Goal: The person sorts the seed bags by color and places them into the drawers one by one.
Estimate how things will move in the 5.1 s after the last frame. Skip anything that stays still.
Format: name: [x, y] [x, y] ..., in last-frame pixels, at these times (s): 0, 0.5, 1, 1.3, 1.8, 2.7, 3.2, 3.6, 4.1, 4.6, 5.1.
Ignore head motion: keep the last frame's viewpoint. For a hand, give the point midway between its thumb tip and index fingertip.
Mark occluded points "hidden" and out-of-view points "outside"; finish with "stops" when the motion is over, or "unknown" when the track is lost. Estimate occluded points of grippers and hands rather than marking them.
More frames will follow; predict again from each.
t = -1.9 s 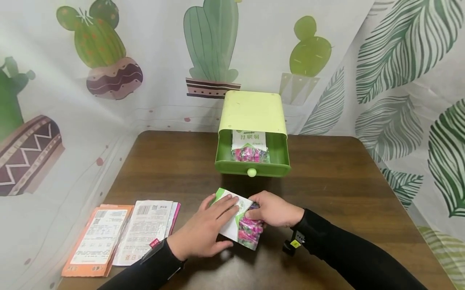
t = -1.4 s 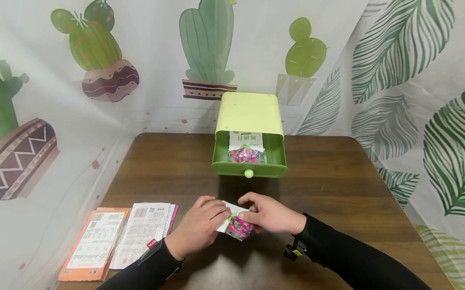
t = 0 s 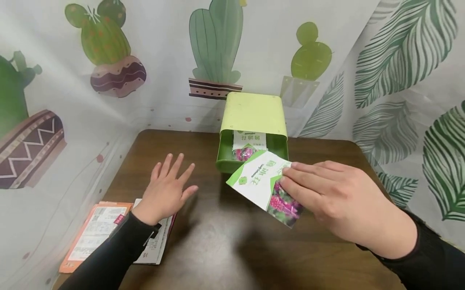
white and green seed packet with pink flowers: [267, 186] [251, 149] [244, 150] [240, 148] [239, 146] [254, 145] [254, 145] [254, 145] [254, 145] [254, 145] hidden
green top drawer: [243, 160] [243, 160] [243, 160] [243, 160] [243, 160] [243, 160] [255, 162] [255, 161] [255, 152] [254, 147] [254, 140]
left hand: [192, 176] [194, 177] [193, 180] [192, 181] [193, 177] [215, 116] [227, 121] stops
right hand: [288, 183] [270, 145] [250, 147] [247, 154] [241, 153] [248, 178] [248, 182] [249, 175] [251, 165] [250, 156] [248, 148]

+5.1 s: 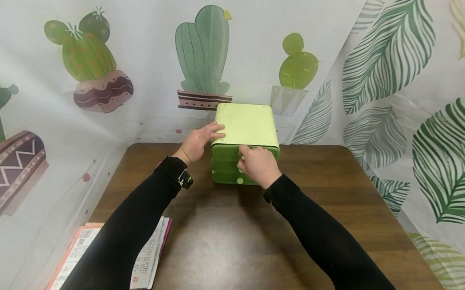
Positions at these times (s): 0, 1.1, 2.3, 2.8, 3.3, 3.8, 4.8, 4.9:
green middle drawer: [228, 166] [228, 166] [228, 166] [228, 166] [244, 168] [246, 167] [244, 170] [244, 171]
pink seed packet with striped awning picture: [150, 254] [150, 254] [150, 235] [189, 232] [242, 261] stops
magenta seed packet: [169, 230] [169, 230] [180, 226] [214, 250] outside outside stops
left hand: [215, 132] [218, 132] [164, 249] [188, 255] [236, 283] [235, 208] [222, 143] [222, 142]
right hand: [239, 159] [239, 155] [251, 182] [247, 178] [240, 173] [235, 171] [237, 175] [238, 176]

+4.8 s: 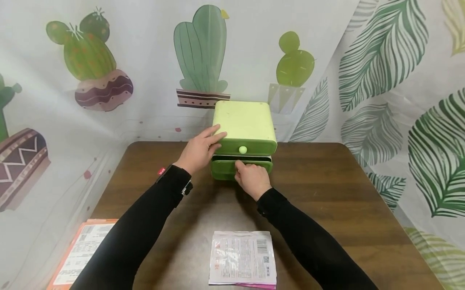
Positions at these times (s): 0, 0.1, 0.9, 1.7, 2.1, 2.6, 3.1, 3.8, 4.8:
green middle drawer: [241, 166] [241, 167] [242, 172] [242, 176] stops
pink seed packet with striped awning picture: [242, 258] [242, 258] [242, 258] [242, 258] [242, 258] [242, 255] [243, 255] [242, 251] [241, 219]
left hand: [220, 140] [220, 140] [220, 140] [220, 139] [216, 144] [229, 254] [230, 266] [226, 273] [235, 231]
right hand: [236, 172] [236, 173] [237, 186] [237, 197] [240, 214] [246, 262] [248, 265] [256, 274] [249, 217]

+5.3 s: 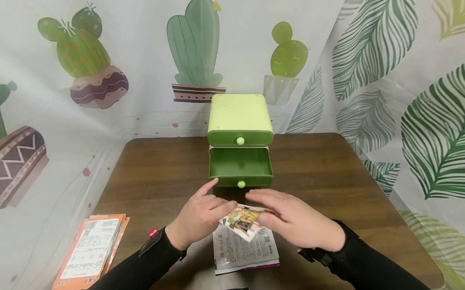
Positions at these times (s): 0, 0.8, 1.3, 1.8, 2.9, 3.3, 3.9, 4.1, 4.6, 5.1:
pink seed packet with striped awning picture: [244, 220] [246, 173] [230, 158] [229, 156] [231, 160] [235, 160] stops
pink seed packet with striped awning picture: [245, 248] [245, 248] [245, 248] [245, 248] [245, 248] [245, 248] [245, 248] [245, 248] [238, 243] [238, 238]
left hand: [230, 208] [179, 153] [174, 160] [175, 164] unknown
right hand: [247, 208] [276, 172] [241, 165] [234, 169] [227, 166] [230, 162] [238, 212] [238, 235] [245, 254] [249, 245]

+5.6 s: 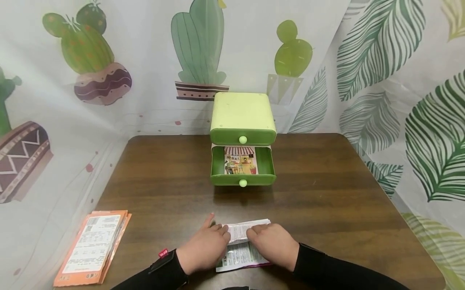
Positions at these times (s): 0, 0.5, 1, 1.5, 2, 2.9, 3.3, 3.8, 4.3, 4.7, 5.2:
pink seed packet with striped awning picture: [239, 232] [239, 222] [243, 221] [243, 215] [242, 227] [246, 210] [261, 172] [243, 162] [234, 160] stops
left hand: [222, 242] [213, 222] [217, 210] [228, 221] [223, 215] [212, 200] [196, 164] [182, 164] [181, 168] [182, 170] unknown
right hand: [252, 237] [256, 215] [257, 220] [250, 219] [244, 218] [272, 208] [289, 171] [260, 163] [240, 170] [233, 168] [234, 170]

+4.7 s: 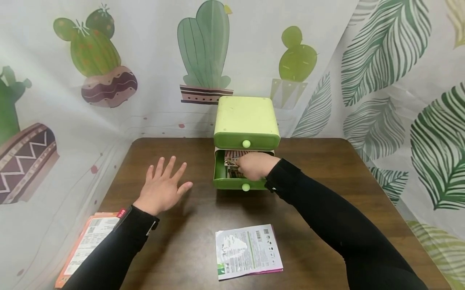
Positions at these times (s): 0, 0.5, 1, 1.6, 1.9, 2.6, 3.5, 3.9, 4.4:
pink seed packet with striped awning picture: [235, 163] [235, 164] [236, 164] [245, 165] stops
seed packet with multicolored roses: [248, 251] [248, 251] [248, 251] [248, 251] [248, 251] [244, 247] [247, 223] [252, 217] [249, 221]
right hand: [236, 171] [237, 174] [242, 172] [252, 193] [246, 234] [251, 259] [260, 225] [260, 213] [251, 210]

